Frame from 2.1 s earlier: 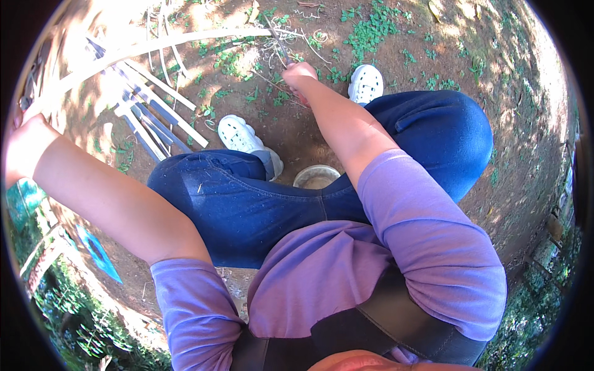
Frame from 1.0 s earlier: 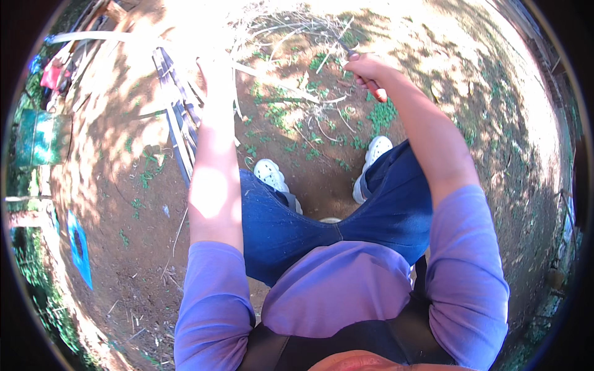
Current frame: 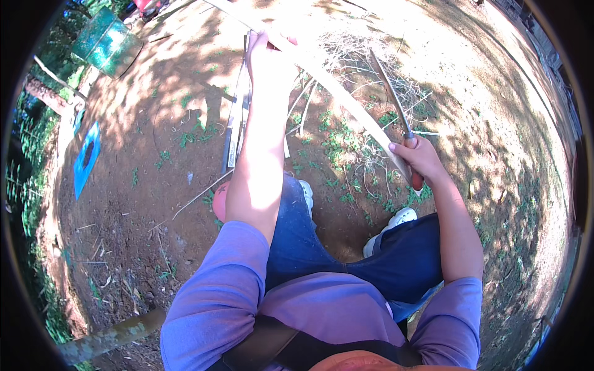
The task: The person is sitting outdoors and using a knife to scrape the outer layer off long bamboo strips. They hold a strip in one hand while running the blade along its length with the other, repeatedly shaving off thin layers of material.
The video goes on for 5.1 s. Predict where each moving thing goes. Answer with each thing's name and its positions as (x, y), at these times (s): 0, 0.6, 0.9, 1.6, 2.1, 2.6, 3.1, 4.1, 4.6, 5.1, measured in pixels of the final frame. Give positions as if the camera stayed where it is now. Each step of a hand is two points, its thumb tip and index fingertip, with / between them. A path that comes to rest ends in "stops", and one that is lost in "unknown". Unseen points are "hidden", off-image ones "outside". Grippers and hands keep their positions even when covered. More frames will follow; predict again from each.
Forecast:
long bamboo strip: (292, 53) (298, 40) (300, 43) (308, 31) (296, 27) (282, 35) (294, 55) (350, 80) (343, 83) (338, 65)
knife with reddish handle: (401, 115) (398, 121) (388, 130) (399, 122) (398, 124) (397, 126) (371, 142) (361, 159) (364, 158) (365, 171)
left hand: (269, 32)/(272, 26) (275, 15)/outside (285, 7)/outside (288, 13)/outside (269, 21)/outside outside (262, 40)/(297, 43) (310, 38)/(346, 57) (323, 41)/(349, 53) (324, 42)/(345, 50)
right hand: (394, 147)/(405, 150) (395, 157)/(399, 159) (395, 154)/(391, 161) (402, 148)/(396, 152) (400, 153)/(395, 157) (398, 152)/(395, 159) (354, 157)/(358, 163) (348, 174)/(350, 179) (346, 171)/(348, 179) (349, 180)/(353, 190)

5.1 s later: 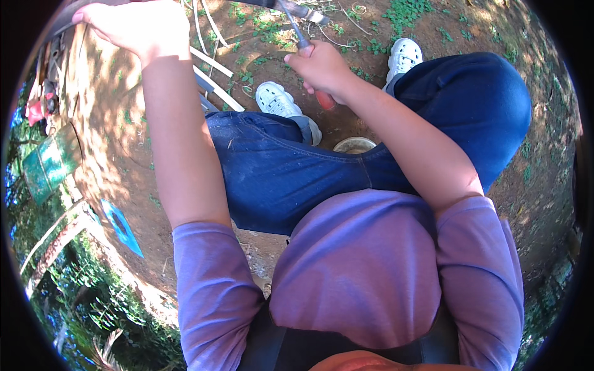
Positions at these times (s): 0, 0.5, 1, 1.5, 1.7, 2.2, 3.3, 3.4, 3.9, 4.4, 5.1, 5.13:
long bamboo strip: (116, 2) outside outside (144, 4) (113, 7) (149, 0) (155, 12) (152, 6) (153, 15) (153, 14) (148, 21) (142, 24)
knife with reddish handle: (299, 33) (300, 41) (299, 35) (307, 42) (290, 38) (317, 43) (334, 52) (321, 42) (334, 51) (338, 50) (336, 53) (333, 51)
left hand: (75, 23)/outside (72, 39)/(108, 0) (72, 36)/outside (75, 28)/outside (80, 32)/(111, 2) (81, 25)/(105, 7) (79, 56)/(104, 22) (79, 53)/(101, 20) (77, 55)/(107, 27) (79, 58)/(106, 26) (83, 56)/(107, 37) (87, 52)/(109, 35)
right hand: (287, 58)/(302, 63) (292, 63)/(300, 66) (290, 61)/(306, 66) (295, 63)/(309, 67) (284, 64)/(299, 65) (312, 66)/(315, 69) (326, 71)/(335, 74) (316, 64)/(320, 65) (325, 70)/(333, 73) stops

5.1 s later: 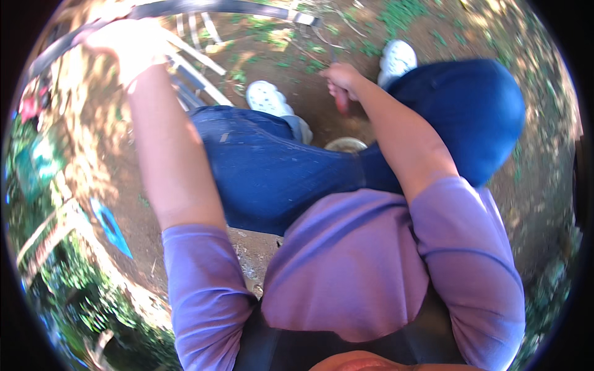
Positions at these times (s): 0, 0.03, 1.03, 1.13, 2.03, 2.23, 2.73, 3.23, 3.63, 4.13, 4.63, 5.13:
long bamboo strip: (148, 10) (142, 13) (149, 6) (155, 3) (154, 7) (158, 4) (156, 1) (157, 5) (152, 2) outside (147, 2) (131, 2)
knife with reddish handle: (331, 54) (328, 52) (317, 46) (330, 48) (322, 48) (337, 59) (325, 46) (334, 57) (328, 51) (287, 36) (251, 33) (298, 41)
left hand: (81, 41)/(107, 22) (86, 38)/(109, 21) (79, 43)/(108, 15) (81, 39)/(111, 11) (80, 43)/(108, 18) (80, 35)/(110, 11) (81, 35)/(108, 13) (82, 43)/(112, 11) (80, 39)/(108, 7) (77, 34)/(105, 8) (82, 26)/(104, 6) (90, 19)/outside
right hand: (320, 73)/(328, 74) (319, 72)/(328, 73) (316, 70)/(323, 72) (323, 70)/(328, 72) (319, 69)/(323, 70) (324, 72)/(331, 74) (319, 68)/(326, 68) (330, 74)/(333, 74) (321, 69)/(326, 71) (280, 59)/(292, 63) (248, 64)/(262, 67) (291, 61)/(300, 65)

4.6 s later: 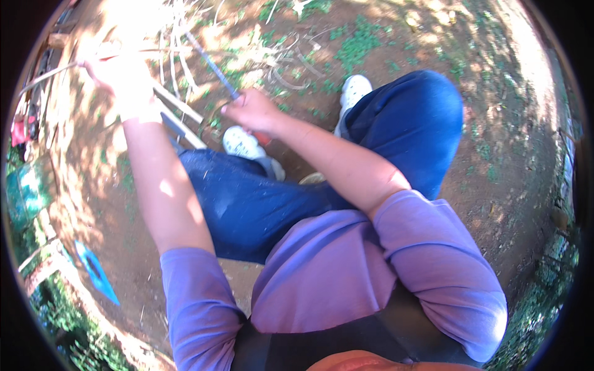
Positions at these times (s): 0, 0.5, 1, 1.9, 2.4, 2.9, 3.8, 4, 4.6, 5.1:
long bamboo strip: (139, 51) (128, 49) (133, 46) (147, 40) (137, 48) (145, 50) (139, 65) (140, 67) (146, 53) (147, 59)
knife with reddish handle: (226, 83) (265, 88) (274, 89) (272, 86) (296, 99) (303, 102) (245, 97) (271, 100) (258, 92) (279, 97)
left hand: (85, 63)/(105, 48) (94, 58)/(114, 40) (96, 53)/(111, 46) (98, 39)/(119, 25) (81, 74)/(105, 44) (84, 72)/(105, 47) (105, 78)/(100, 67) (112, 78)/(100, 76) (115, 67)/(102, 63) (117, 65)/(104, 64)
right hand: (224, 111)/(236, 114) (261, 106)/(268, 109) (272, 111)/(278, 113) (274, 111)/(282, 112) (286, 117)/(293, 117) (298, 119)/(302, 120) (250, 118)/(257, 116) (263, 115)/(268, 117) (270, 115)/(268, 113) (271, 115)/(277, 114)

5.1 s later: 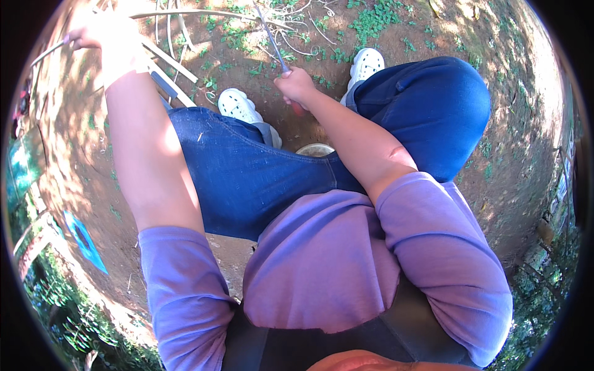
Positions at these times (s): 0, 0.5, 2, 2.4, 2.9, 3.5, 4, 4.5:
long bamboo strip: (133, 16) (128, 22) (134, 7) (138, 0) (128, 3) (132, 7) (139, 1) (133, 4)
knife with reddish handle: (281, 59) (284, 58) (274, 53) (272, 49) (258, 47) (260, 47) (279, 47) (282, 49)
left hand: (98, 26)/(83, 27) (95, 35)/(79, 36) (74, 16)/(82, 12) unknown
right hand: (271, 78)/(277, 78) (283, 79)/(283, 76) (273, 72)/(273, 74) (268, 69)/(270, 70) (257, 72)/(263, 73) (260, 69)/(262, 71) (277, 69)/(278, 71) (280, 69)/(279, 69)

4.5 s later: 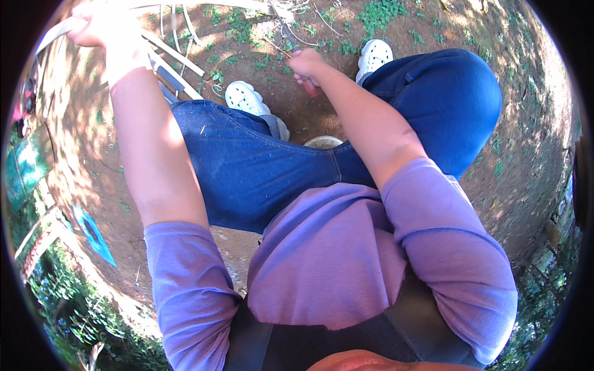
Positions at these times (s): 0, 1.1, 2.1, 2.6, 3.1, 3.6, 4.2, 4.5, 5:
long bamboo strip: (136, 3) (139, 6) (96, 16) (91, 10) (77, 16) (84, 20) (79, 16) stops
knife with reddish handle: (289, 43) (274, 42) (277, 42) (289, 45) (278, 44) (296, 42) (286, 48) (283, 45) (297, 51)
left hand: (85, 13)/(87, 14) (93, 22)/(89, 16) (104, 27)/(92, 28) (112, 21)/(100, 22) (115, 23)/(104, 25) (110, 21)/(100, 24) (120, 13)/(110, 17) (121, 17)/(112, 20) (124, 15)/(116, 18)
right hand: (288, 63)/(287, 63) (265, 64)/(275, 66) (274, 64)/(281, 65) (281, 64)/(290, 65) (276, 64)/(283, 63) (291, 64)/(294, 64) (281, 66)/(288, 67) (285, 64)/(289, 66) (294, 66)/(295, 67)

